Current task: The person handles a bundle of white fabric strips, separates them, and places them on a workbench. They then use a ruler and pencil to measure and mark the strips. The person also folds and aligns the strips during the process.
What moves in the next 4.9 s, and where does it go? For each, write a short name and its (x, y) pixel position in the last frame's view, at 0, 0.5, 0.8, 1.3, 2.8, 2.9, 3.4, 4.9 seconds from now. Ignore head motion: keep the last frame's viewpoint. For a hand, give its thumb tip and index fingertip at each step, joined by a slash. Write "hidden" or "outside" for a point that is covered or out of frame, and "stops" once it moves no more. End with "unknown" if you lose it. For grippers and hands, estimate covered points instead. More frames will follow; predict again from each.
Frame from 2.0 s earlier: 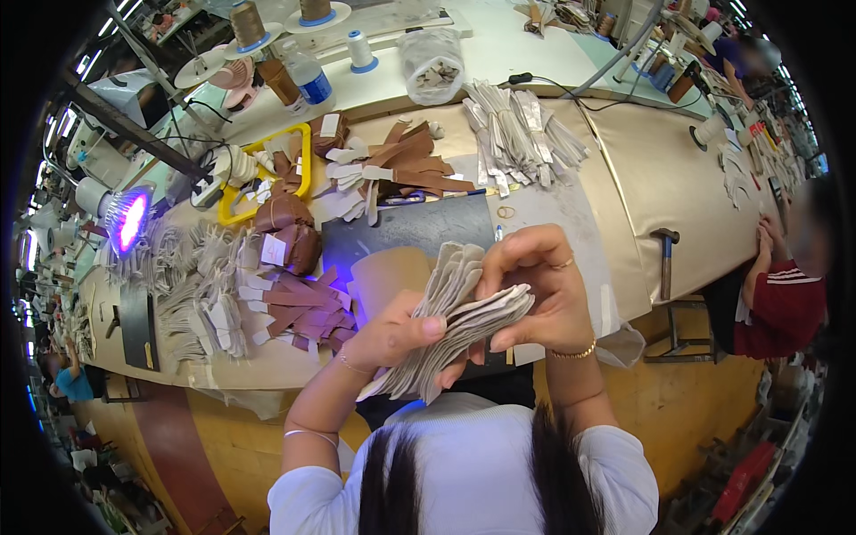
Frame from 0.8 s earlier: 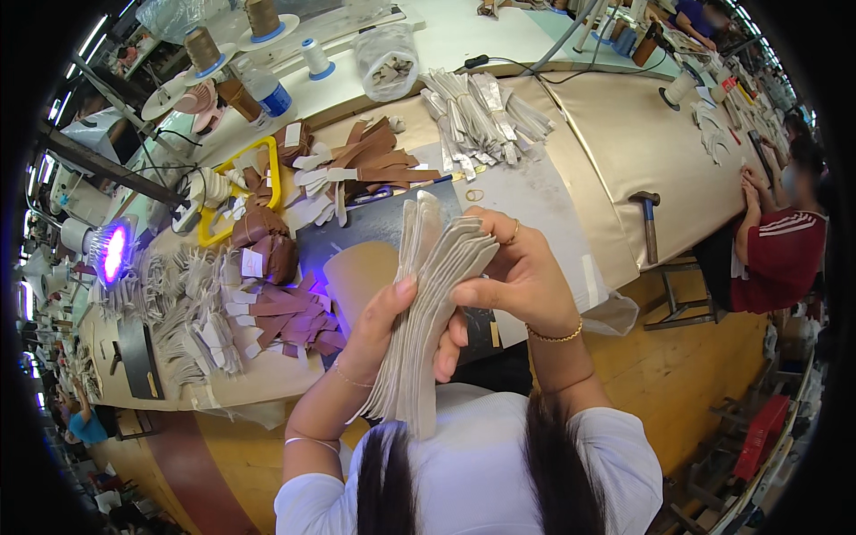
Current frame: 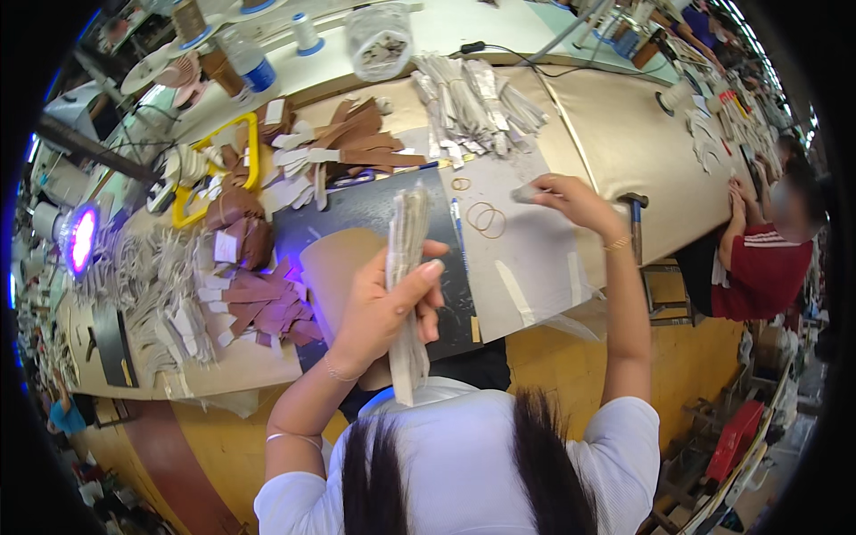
bundle of white fabric strips: (407, 294) (395, 291) (398, 289) (391, 285) (396, 289) (398, 289) (410, 290) (383, 216)
left hand: (430, 263)/(438, 251) (417, 263)/(426, 255) (415, 262)/(429, 255) (391, 244)/(432, 244) (406, 253)/(433, 260) (408, 256)/(433, 263) (416, 247)/(449, 246) (381, 206)/(380, 166)
right hand: (534, 196)/(530, 189) (510, 220)/(511, 179) (512, 235)/(508, 199) (509, 226)/(513, 188) (527, 220)/(527, 208) (528, 223)/(527, 208) (521, 227)/(521, 188) (398, 245)/(384, 193)

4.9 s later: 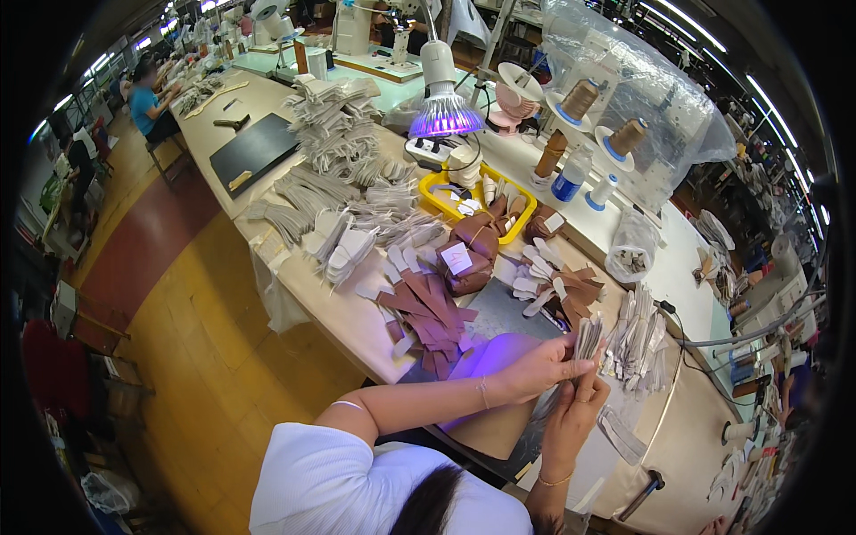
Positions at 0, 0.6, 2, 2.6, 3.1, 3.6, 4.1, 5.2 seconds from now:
bundle of white fabric strips: (578, 364) (565, 371) (584, 394) (583, 397) (603, 409) (581, 408) (580, 463) (582, 456)
left hand: (588, 359)/(599, 337) (574, 364)/(583, 338) (579, 358)/(582, 345) (579, 352)/(579, 349) (610, 361)/(610, 337) (612, 348)/(610, 343) (583, 370)/(584, 353) (514, 305)/(520, 299)
right hand: (565, 385)/(596, 355) (550, 376)/(569, 363) (580, 384)/(583, 380) (585, 385)/(583, 377) (605, 403)/(600, 384) (573, 410)/(578, 400) (578, 462)/(587, 453) (587, 453)/(593, 446)

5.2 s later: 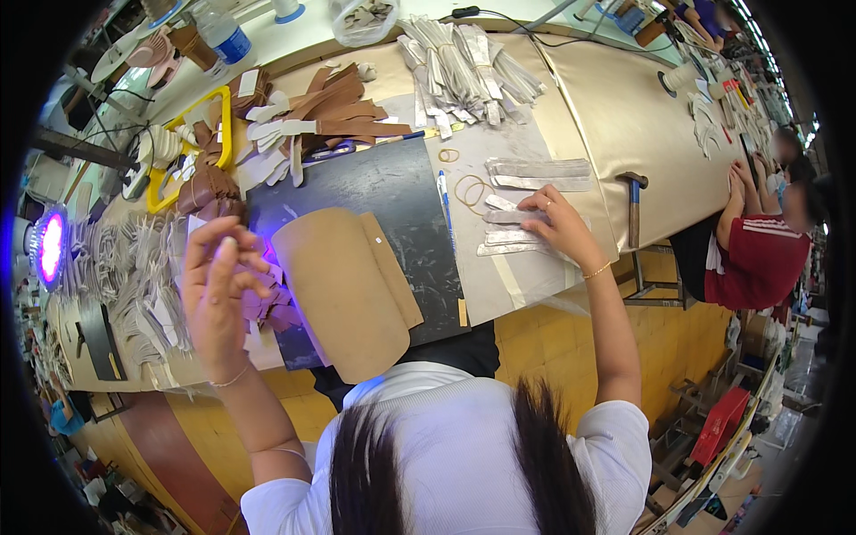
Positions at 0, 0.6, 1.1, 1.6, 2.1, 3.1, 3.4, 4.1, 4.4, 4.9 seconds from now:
single white fabric strip: hidden hidden hidden (516, 219) (518, 202) (489, 177) (346, 250) (335, 308) (350, 288) (350, 314)
brown leather strap with white tab: hidden hidden hidden (344, 127) (299, 120) (354, 284) (345, 274) (343, 301) (368, 302) (361, 324)
left hand: (225, 244)/(233, 221) (154, 318)/(154, 308) (181, 295)/(183, 290) (303, 124)/(287, 124) (239, 125)/(234, 129) (276, 295)/(278, 281) (279, 294)/(277, 272) (293, 310)/(288, 292) (298, 315)/(305, 298) (286, 309)/(325, 302)
right hand: (527, 222)/(525, 210) (531, 221)/(524, 205) (530, 217)/(524, 206) (524, 226)/(524, 222) (524, 216)/(524, 211) (495, 187)/(479, 174) (373, 254)/(355, 239) (348, 305)/(352, 299) (361, 286)/(366, 283) (342, 312)/(360, 312)

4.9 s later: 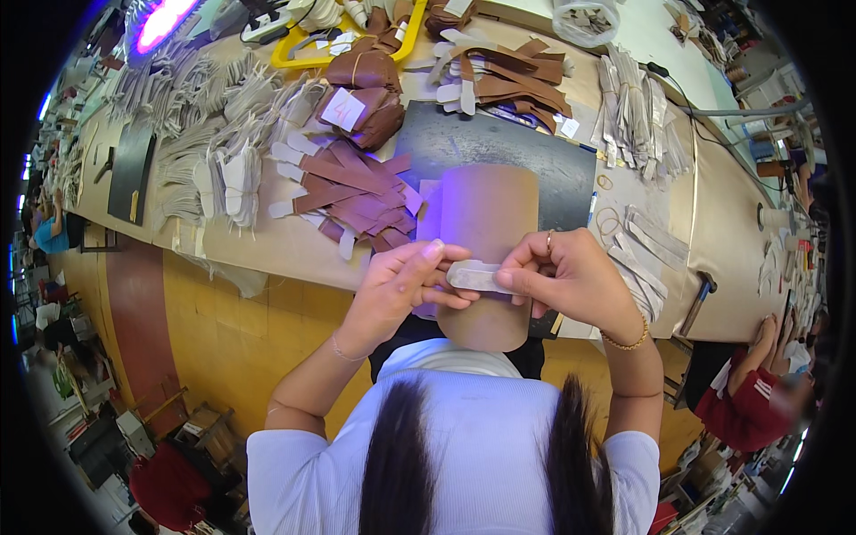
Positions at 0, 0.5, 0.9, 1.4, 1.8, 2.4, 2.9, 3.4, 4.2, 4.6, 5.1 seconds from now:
single white fabric strip: (502, 280) (500, 275) (503, 277) (511, 277) (509, 280) (500, 281) (492, 286) (473, 291) (461, 293) (440, 284) (463, 282)
brown leather strap with white tab: (499, 293) (498, 286) (499, 288) (503, 286) (504, 272) (502, 273) (482, 279) (460, 287) (463, 283) (442, 274) (464, 272)
left hand: (430, 241)/(463, 254) (460, 278)/(468, 255) (460, 275)/(468, 254) (448, 267)/(457, 253) (445, 270)/(439, 246) (433, 274)/(419, 238) (415, 272)/(404, 236) (392, 277)/(378, 237) (398, 285)/(385, 238) (392, 273)/(380, 232) (407, 280)/(390, 234)
right hand: (499, 275)/(508, 282) (496, 272)/(508, 279) (497, 272)/(504, 279) (513, 275)/(521, 272) (511, 280)/(525, 276) (508, 283)/(533, 270) (525, 283)/(529, 280) (530, 281)/(530, 282) (509, 290)/(510, 275) (503, 318)/(515, 259) (470, 358)/(488, 272)

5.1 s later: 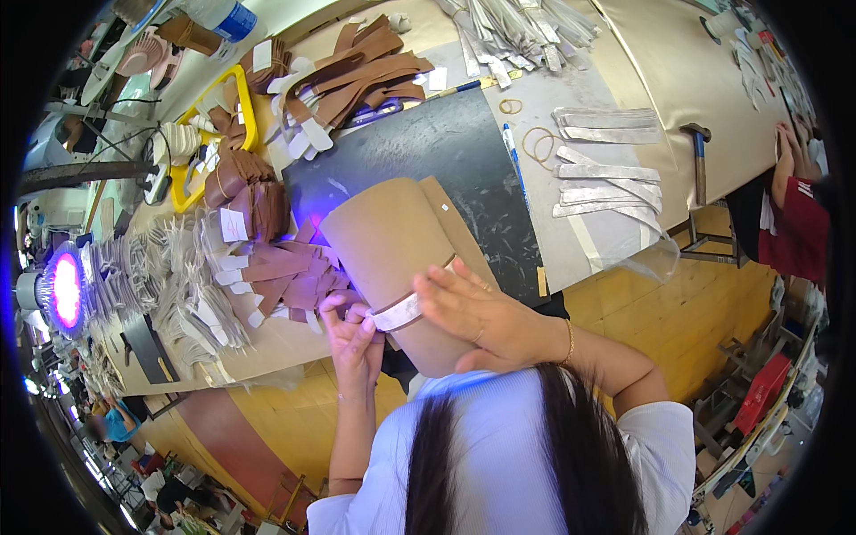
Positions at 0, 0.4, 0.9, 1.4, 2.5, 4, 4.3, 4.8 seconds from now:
single white fabric strip: (413, 306) (425, 299) (430, 309) (427, 308) (418, 301) (710, 193) (617, 183) (402, 327)
brown leather strap with white tab: (409, 297) (429, 309) (435, 319) (433, 317) (417, 286) (457, 276) (431, 294) (408, 336)
left hand: (370, 328)/(339, 293) (365, 322)/(333, 295) (356, 325)/(327, 294) (346, 327)/(317, 295) (341, 367)/(319, 333) (365, 319)/(365, 295) (366, 325)/(367, 301) (342, 332)/(368, 315)
right hand: (448, 379)/(412, 298) (484, 283)/(492, 206) (508, 307)/(525, 170) (509, 309)/(531, 164) (532, 233)/(535, 161) (786, 184)/(779, 176) (631, 193)/(611, 169) (394, 330)/(398, 317)

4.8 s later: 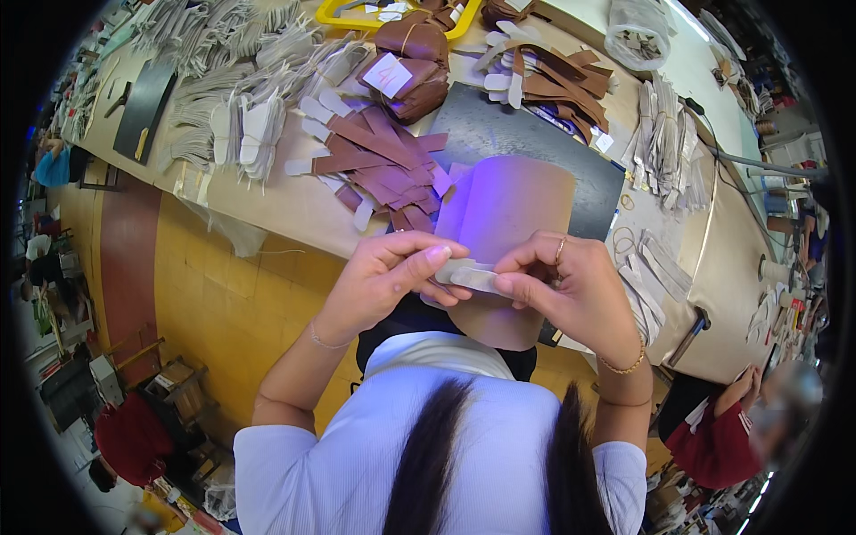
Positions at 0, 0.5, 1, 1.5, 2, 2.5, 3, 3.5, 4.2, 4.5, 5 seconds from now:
brown leather strap with white tab: (492, 294) (488, 292) (484, 292) (485, 292) (512, 270) (509, 266) (510, 268) (513, 273) (513, 271) stops
left hand: (440, 247)/(461, 252) (450, 281)/(464, 254) (452, 281)/(467, 254) (450, 280)/(465, 256) (450, 276)/(459, 246) (444, 265)/(453, 231) (451, 261)/(452, 224) (458, 261)/(451, 222) (454, 262)/(445, 224) (443, 268)/(427, 223) (439, 268)/(417, 221)
right hand: (499, 282)/(503, 274) (491, 277)/(497, 269) (490, 276)/(496, 268) (489, 276)/(495, 268) (518, 288)/(521, 261) (519, 278)/(523, 254) (519, 279)/(522, 247) (520, 281)/(526, 246) stops

